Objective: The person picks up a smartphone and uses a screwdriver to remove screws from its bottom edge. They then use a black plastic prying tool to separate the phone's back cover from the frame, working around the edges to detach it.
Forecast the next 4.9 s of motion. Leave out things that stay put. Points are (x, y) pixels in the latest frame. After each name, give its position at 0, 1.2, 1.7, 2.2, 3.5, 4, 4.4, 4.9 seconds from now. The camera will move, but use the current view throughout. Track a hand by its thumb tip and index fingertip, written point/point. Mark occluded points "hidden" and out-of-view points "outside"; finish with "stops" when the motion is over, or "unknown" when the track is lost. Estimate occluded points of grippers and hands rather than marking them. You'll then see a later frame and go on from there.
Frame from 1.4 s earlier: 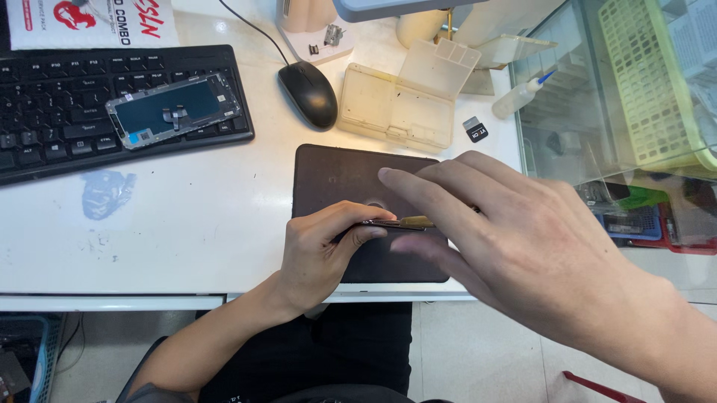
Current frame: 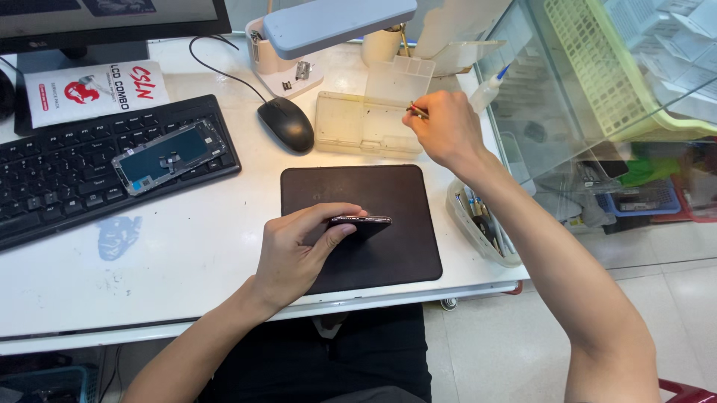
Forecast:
smartphone: (361, 224) (366, 241) (364, 242) (363, 241) (359, 237) stops
gold precision screwdriver: (419, 111) (436, 202) (431, 202) (419, 213) hidden hidden hidden hidden
left hand: (352, 228)/(359, 208) (398, 239)/(361, 220) stops
right hand: (407, 116)/(414, 116) (404, 220)/(472, 144) (401, 221)/(455, 154) (389, 230)/(435, 176) (381, 250)/(394, 234) (377, 246)/(395, 235) (385, 244)/(397, 234) (386, 243)/(392, 233)

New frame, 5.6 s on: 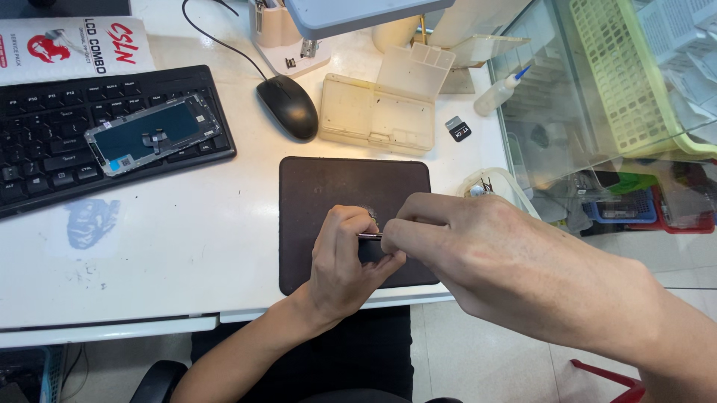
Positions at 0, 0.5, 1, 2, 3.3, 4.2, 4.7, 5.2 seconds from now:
gold precision screwdriver: hidden hidden hidden (387, 222) hidden (400, 231) (417, 222) (474, 243)
left hand: (408, 248)/(376, 226) (411, 248)/(377, 224) (407, 243)/(375, 221) (411, 242)/(377, 221) (410, 238)/(376, 215) (405, 235)/(374, 217) stops
right hand: (446, 261)/(399, 239) (407, 265)/(415, 244) (432, 262)/(401, 228) (433, 251)/(380, 202) (441, 256)/(373, 195) (421, 248)/(371, 183) (410, 239)/(382, 170) (452, 251)/(447, 188)

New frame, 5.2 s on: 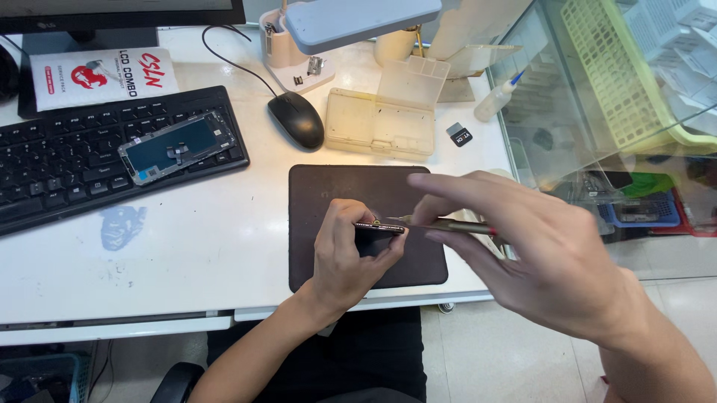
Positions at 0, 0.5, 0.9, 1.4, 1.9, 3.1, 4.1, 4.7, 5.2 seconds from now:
smartphone: (378, 234) (371, 245) (365, 244) (368, 246) (376, 247) (361, 240) (373, 240) (371, 247) (370, 249)
gold precision screwdriver: (454, 225) (393, 247) (402, 261) (400, 264) (445, 112) (492, 206) hidden hidden hidden
flat black prying tool with metal tip: (459, 134) (459, 134) (459, 134) (459, 134) (459, 134) (459, 134) (454, 224) (397, 271) (393, 270)
left hand: (402, 233)/(370, 215) (403, 243)/(378, 220) (400, 244)/(374, 222) (409, 250)/(375, 223) (405, 241)/(373, 224) (394, 241)/(355, 204) (405, 234)/(362, 204) (403, 244)/(364, 217) (404, 248)/(364, 225)
right hand: (437, 235)/(424, 174) (401, 255)/(394, 225) (391, 253)/(401, 240) (395, 246)/(399, 229) (431, 115)/(438, 114) (501, 197)/(504, 190) (456, 226)/(465, 213) (406, 268)/(407, 264) (397, 272)/(401, 261)

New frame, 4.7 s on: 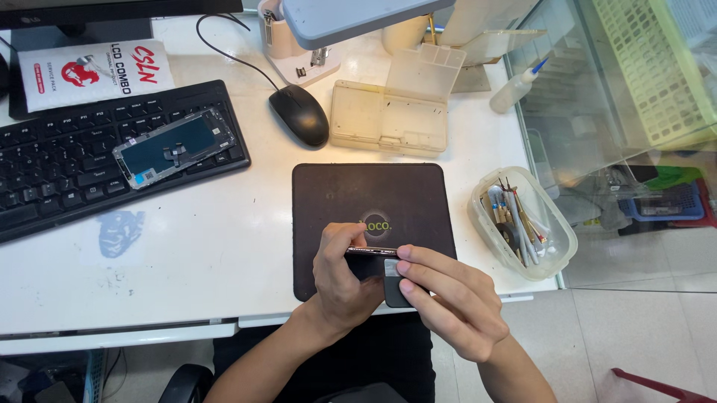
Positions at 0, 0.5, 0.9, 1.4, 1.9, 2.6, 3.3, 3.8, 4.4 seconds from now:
left hand: (404, 251)/(361, 227) (405, 256)/(362, 234) (405, 256)/(363, 244) (402, 256)/(365, 246) (406, 259)/(364, 247) (409, 256)/(364, 245) (406, 257)/(363, 246) (406, 261)/(363, 251) (410, 267)/(366, 254)
right hand: (406, 280)/(407, 277) (397, 285)/(400, 275) (405, 282)/(403, 278) (403, 284)/(401, 281) (401, 283)/(399, 279) (409, 280)/(402, 272) (411, 285)/(402, 275) (413, 293)/(405, 275) (412, 287)/(405, 272)

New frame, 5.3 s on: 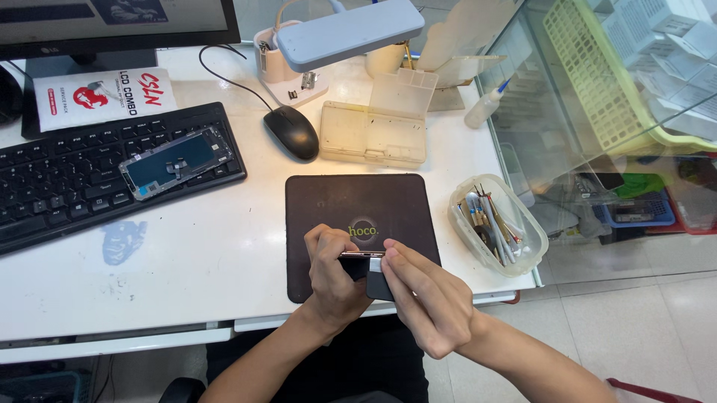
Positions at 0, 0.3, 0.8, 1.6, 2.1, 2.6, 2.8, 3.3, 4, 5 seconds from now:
left hand: (394, 256)/(354, 245) (391, 257)/(355, 247) (394, 259)/(354, 246) (390, 259)/(355, 246) (392, 259)/(357, 245) (388, 253)/(355, 242) (390, 254)/(357, 244) (398, 258)/(356, 243) (393, 258)/(356, 244) (413, 274)/(363, 244)
right hand: (397, 266)/(388, 255) (389, 277)/(382, 257) (392, 278)/(381, 257) (374, 270)/(367, 257) (389, 275)/(384, 265) (383, 266)/(381, 259) (392, 272)/(386, 256) (391, 283)/(382, 258) (386, 268)/(380, 258) (386, 277)/(380, 257)

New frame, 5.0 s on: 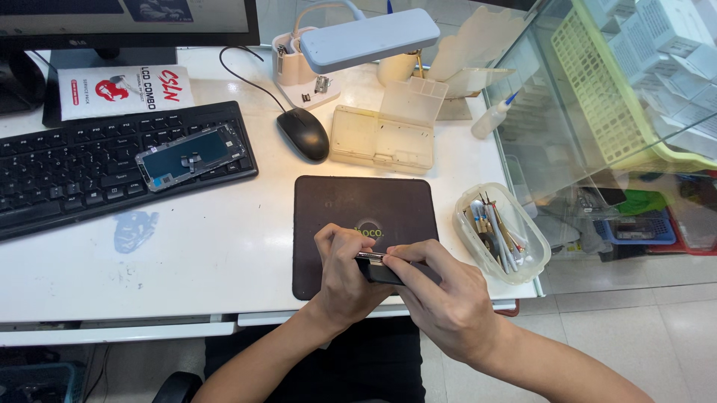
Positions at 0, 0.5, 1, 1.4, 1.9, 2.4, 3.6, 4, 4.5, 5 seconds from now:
smartphone: (370, 259) (375, 259) (375, 259) (377, 263) (377, 262) (390, 263) (399, 263) (396, 254) (395, 238) (394, 234)
flat black prying tool with metal tip: (384, 273) (388, 272) (390, 270) (397, 266) (395, 270) (405, 268) (413, 266) (411, 257) (412, 242) (413, 238)
left hand: (420, 276)/(373, 242) (422, 281)/(376, 243) (420, 274)/(378, 246) (415, 280)/(378, 246) (420, 274)/(377, 247) (403, 265)/(384, 254) (411, 264)/(391, 259) (411, 258)/(391, 248) (381, 266)/(388, 234) (350, 276)/(384, 228)
right hand: (395, 276)/(391, 255) (400, 272)/(398, 259) (394, 273)/(396, 257) (394, 272)/(394, 256) (392, 274)/(394, 258) (396, 280)/(396, 236) (389, 277)/(422, 215) (379, 274)/(434, 202) (367, 258)/(464, 195) (358, 255)/(466, 204)

